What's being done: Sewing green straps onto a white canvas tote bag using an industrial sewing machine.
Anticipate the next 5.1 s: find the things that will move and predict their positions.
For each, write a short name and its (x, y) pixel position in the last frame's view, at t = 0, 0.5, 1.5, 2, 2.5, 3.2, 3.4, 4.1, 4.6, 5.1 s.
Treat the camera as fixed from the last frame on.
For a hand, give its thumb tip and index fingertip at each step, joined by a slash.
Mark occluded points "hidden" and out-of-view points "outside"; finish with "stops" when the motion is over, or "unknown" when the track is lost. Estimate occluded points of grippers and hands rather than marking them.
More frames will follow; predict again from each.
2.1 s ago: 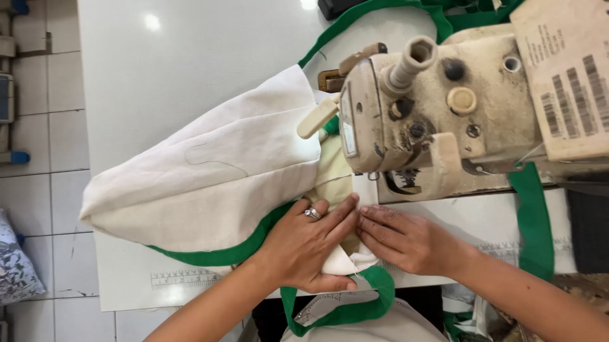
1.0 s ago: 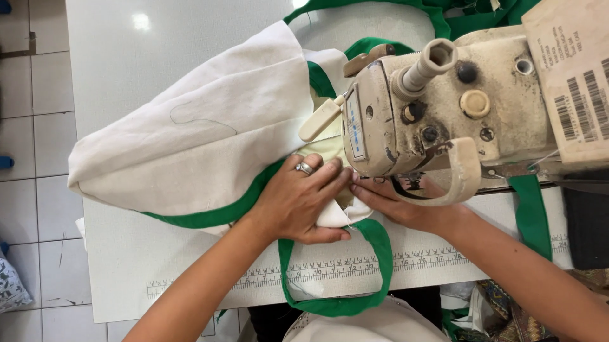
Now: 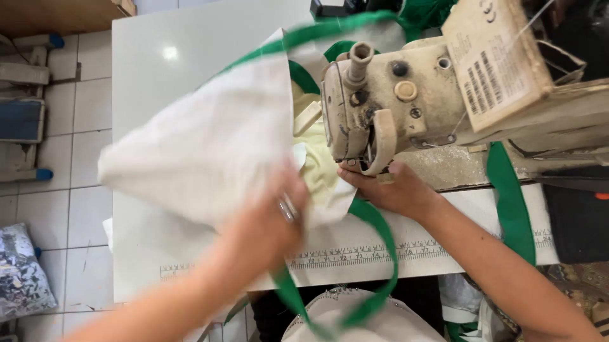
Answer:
white canvas tote bag with green straps: (233, 152) (248, 213) (254, 215) (253, 218) (253, 218) (253, 218) (253, 218) (248, 221) (274, 222) (281, 229)
short green fabric strip: (511, 199) (511, 199) (464, 191) (420, 167) stops
black scissors with orange accent: (582, 187) (582, 187) (582, 187) hidden hidden (440, 230) (471, 227) (539, 177) (564, 180) (564, 180)
thin white string tag: hidden hidden hidden (263, 339) outside outside hidden hidden hidden hidden
left hand: (288, 201)/(292, 198) (329, 243)/(321, 223) (322, 208)/(321, 207) (238, 341)/outside outside outside outside (320, 309)/(320, 313) (345, 242)/(333, 224) (333, 251)/(312, 188)
right hand: (347, 184)/(336, 168) (367, 212)/(338, 212) (474, 173)/(468, 157) unknown

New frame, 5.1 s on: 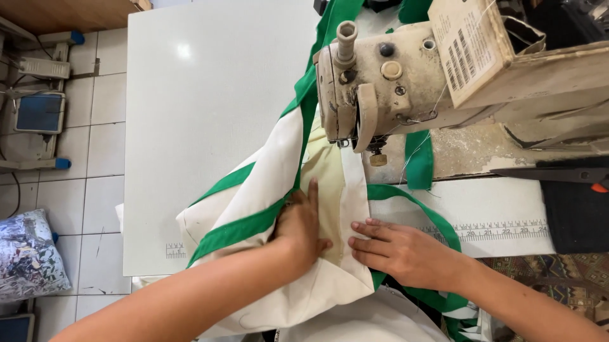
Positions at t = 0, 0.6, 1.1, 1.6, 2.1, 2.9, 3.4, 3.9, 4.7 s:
white canvas tote bag with green straps: (281, 214) (277, 221) (259, 202) (261, 206) (262, 205) (266, 212) (268, 211) (268, 213) (268, 224)
short green fabric strip: (419, 159) (419, 159) (419, 159) (419, 159) (419, 159) (419, 152) (424, 167) (431, 168) (431, 168)
left hand: (332, 239)/(312, 176) (280, 255)/(294, 228) (251, 190)/(217, 213) (333, 213)/(335, 191) (338, 229)/(342, 200) (300, 189)/(292, 162) (290, 157)/(269, 119) (289, 158)/(282, 89) (313, 187)/(324, 161)
right hand: (369, 254)/(353, 253) (364, 254)/(353, 252) (355, 210)/(340, 194) (365, 202)/(358, 197) (370, 199)/(362, 197) (412, 180)/(413, 157) (426, 180)/(437, 143) (349, 218)/(343, 196) (346, 223)/(343, 190)

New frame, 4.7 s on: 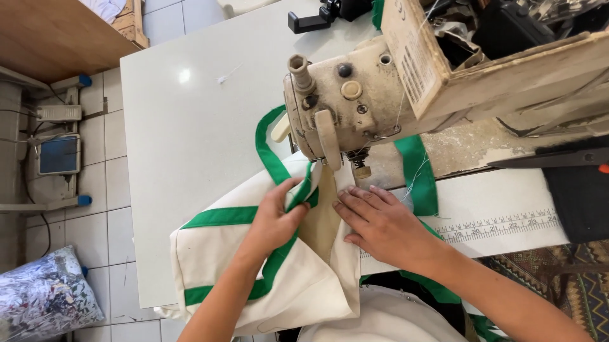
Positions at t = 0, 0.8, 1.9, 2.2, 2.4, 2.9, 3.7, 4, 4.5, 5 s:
white canvas tote bag with green straps: (266, 247) (273, 244) (271, 234) (272, 237) (274, 241) (277, 245) (280, 244) (274, 244) stops
left hand: (305, 206)/(313, 179) (327, 254)/(335, 237) (326, 234)/(332, 201) (366, 241)/(354, 243) (368, 201)/(339, 184) (319, 215)/(302, 235) (334, 210)/(338, 202) (346, 213)/(344, 199) (333, 210)/(340, 198) (357, 214)/(344, 195)
right hand: (343, 237)/(335, 204) (381, 201)/(365, 192) (335, 288)/(330, 247) (346, 253)/(336, 243) (333, 274)/(327, 246) (350, 249)/(340, 226) (344, 252)/(330, 226) (346, 264)/(332, 237) (351, 261)/(333, 229) (377, 282)/(366, 250)

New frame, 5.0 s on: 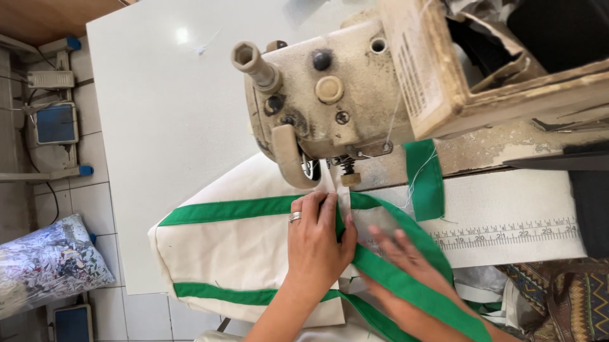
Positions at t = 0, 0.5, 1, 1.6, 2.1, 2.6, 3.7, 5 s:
white canvas tote bag with green straps: (255, 242) (255, 245) (263, 245) (269, 247) (265, 246) (261, 246) (252, 236) (252, 235)
left hand: (348, 215)/(335, 193) (324, 213)/(321, 198) (302, 208)/(302, 204) (292, 205)/(283, 206) (286, 202)/(276, 191) (276, 203)/(268, 188) (290, 189)/(297, 180) (285, 194)/(294, 180)
right hand: (368, 284)/(358, 252) (379, 213)/(370, 185) (403, 117)/(396, 113) (410, 127)/(404, 108) (394, 150)/(403, 152) (366, 161)/(370, 165) (350, 148)/(344, 151) (361, 153)/(342, 157)

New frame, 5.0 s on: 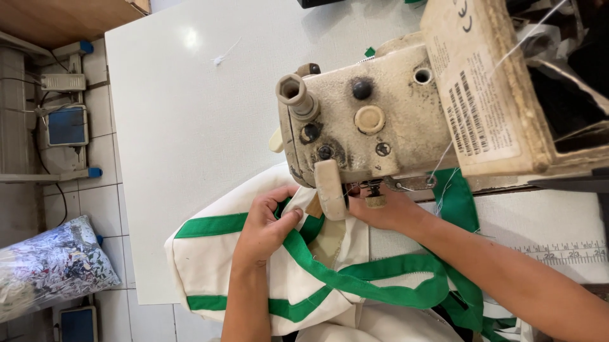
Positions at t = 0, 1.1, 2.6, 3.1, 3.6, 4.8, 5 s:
small brown leather label: (315, 205) (328, 212) (398, 178) hidden hidden hidden hidden
left hand: (304, 212)/(313, 198) (322, 207)/(320, 196) (287, 196)/(301, 189) (300, 219)/(296, 178) (290, 238)/(284, 194) (301, 248)/(323, 223) (319, 254)/(336, 232)
right hand: (377, 167)/(357, 171) (344, 200)/(362, 200) (406, 172)/(407, 158) (485, 107)/(445, 117) outside/(571, 67) (576, 72)/(551, 68) (552, 73)/(532, 67)

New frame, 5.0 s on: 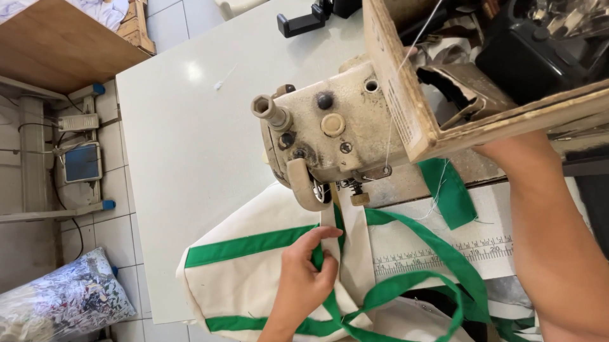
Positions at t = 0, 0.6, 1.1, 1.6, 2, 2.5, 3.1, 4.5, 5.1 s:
white canvas tote bag with green straps: (276, 268) (279, 264) (280, 265) (269, 262) (266, 261) (279, 257) (280, 257) (281, 259) (285, 264)
small brown leather label: hidden hidden hidden (350, 204) (349, 194) (345, 201) (334, 210) (321, 212) (306, 214)
left hand: (324, 255)/(338, 234) (312, 245)/(313, 227) (295, 244)/(306, 226) (346, 245)/(332, 222) (348, 241)/(336, 222) (295, 232)/(293, 206) (322, 218)/(311, 210) (322, 218)/(318, 215) (307, 220)/(306, 220)
right hand: (523, 70)/(506, 67) (448, 102)/(434, 86) (374, 190)/(388, 201) (356, 198)/(349, 191) (357, 187)/(362, 186) (356, 196)/(347, 195) (338, 204)/(342, 206) (375, 190)/(370, 197) (386, 187)/(356, 176)

